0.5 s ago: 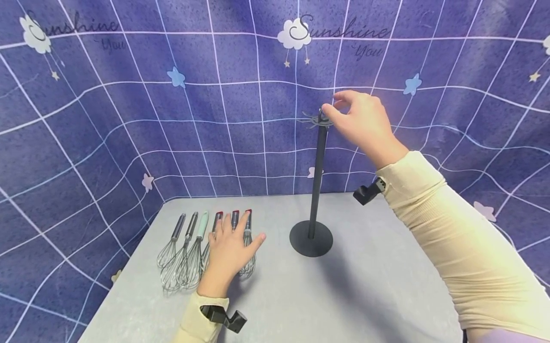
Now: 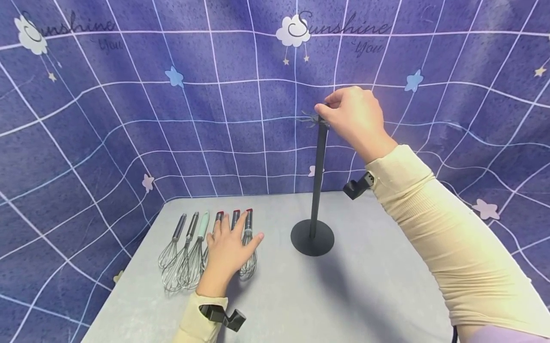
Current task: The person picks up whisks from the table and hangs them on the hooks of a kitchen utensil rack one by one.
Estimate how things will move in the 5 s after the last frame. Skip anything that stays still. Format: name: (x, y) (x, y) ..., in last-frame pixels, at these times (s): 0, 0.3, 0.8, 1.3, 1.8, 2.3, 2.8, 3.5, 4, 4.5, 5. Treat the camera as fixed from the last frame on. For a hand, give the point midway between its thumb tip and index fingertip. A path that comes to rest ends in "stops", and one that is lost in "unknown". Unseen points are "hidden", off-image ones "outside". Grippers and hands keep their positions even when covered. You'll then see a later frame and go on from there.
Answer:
left hand: (249, 222) (246, 222) (235, 220) (217, 217) (196, 217) (193, 216) (195, 215) (195, 218) (179, 212) (168, 217) (170, 228)

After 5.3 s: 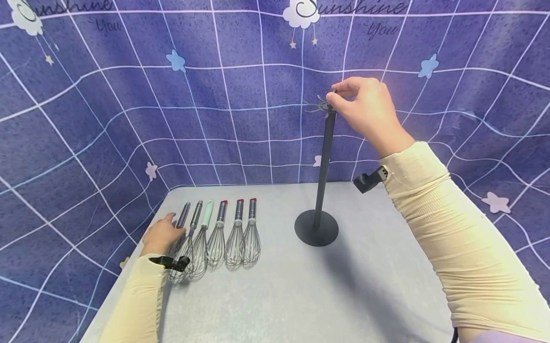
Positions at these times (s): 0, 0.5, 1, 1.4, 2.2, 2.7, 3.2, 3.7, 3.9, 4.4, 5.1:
small steel whisk: (179, 227) (178, 225) (175, 225) (172, 225) (175, 212) (178, 210) (179, 208) (181, 205) (181, 204) (188, 198) (198, 189)
left hand: (173, 222) (172, 226) (169, 224) (166, 221) (170, 207) (174, 202) (176, 197) (177, 194) (179, 192) (186, 186) (197, 179)

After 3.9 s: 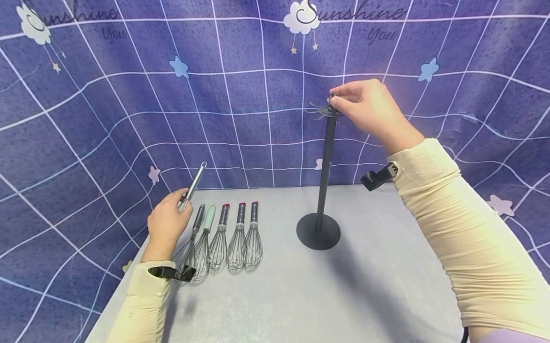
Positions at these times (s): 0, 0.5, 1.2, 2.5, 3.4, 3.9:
small steel whisk: (183, 205) (191, 198) (203, 191) (226, 181) (247, 169) (255, 166)
left hand: (182, 195) (189, 189) (200, 182) (222, 176) (244, 164) (252, 159)

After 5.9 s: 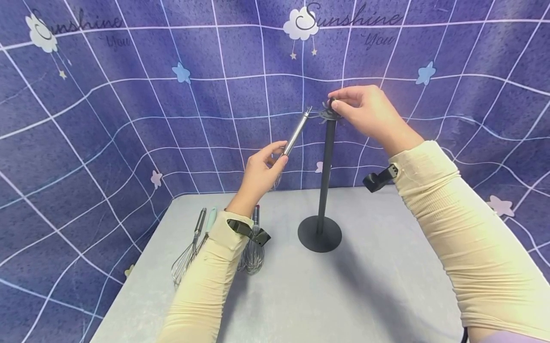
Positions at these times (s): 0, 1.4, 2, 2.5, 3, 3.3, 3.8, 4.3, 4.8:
small steel whisk: (284, 155) (296, 158) (303, 159) (306, 159) (308, 159) stops
left hand: (281, 150) (291, 154) (297, 155) (299, 159) (302, 162) (302, 162) (304, 163) (304, 165) (288, 168)

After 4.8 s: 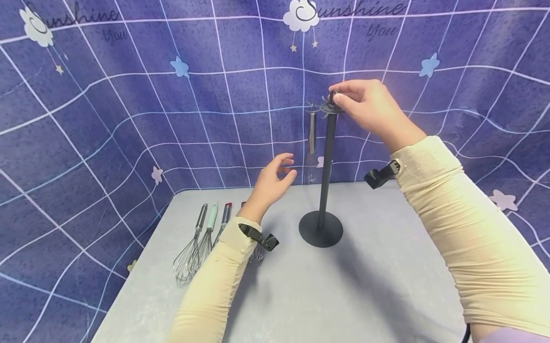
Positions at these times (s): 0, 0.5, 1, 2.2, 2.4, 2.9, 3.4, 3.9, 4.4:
left hand: (288, 163) (266, 175) (242, 183) (193, 205) (190, 209) (192, 217) (194, 221) stops

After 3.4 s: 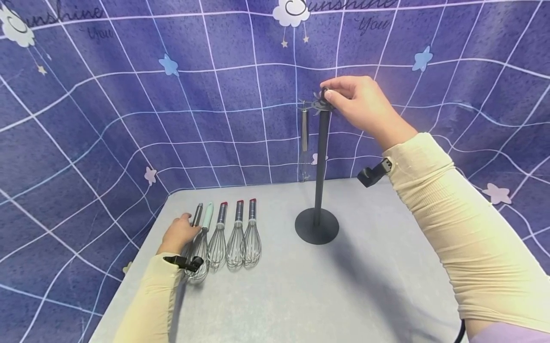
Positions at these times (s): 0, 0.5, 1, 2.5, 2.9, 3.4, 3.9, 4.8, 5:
large steel whisk with dark metal handle: (192, 232) (193, 232) (191, 233) (181, 231) (178, 225) (178, 216) (188, 211) (200, 207) (202, 206)
left hand: (188, 222) (189, 224) (188, 224) (178, 224) (178, 219) (179, 209) (189, 199) (206, 191) (209, 189)

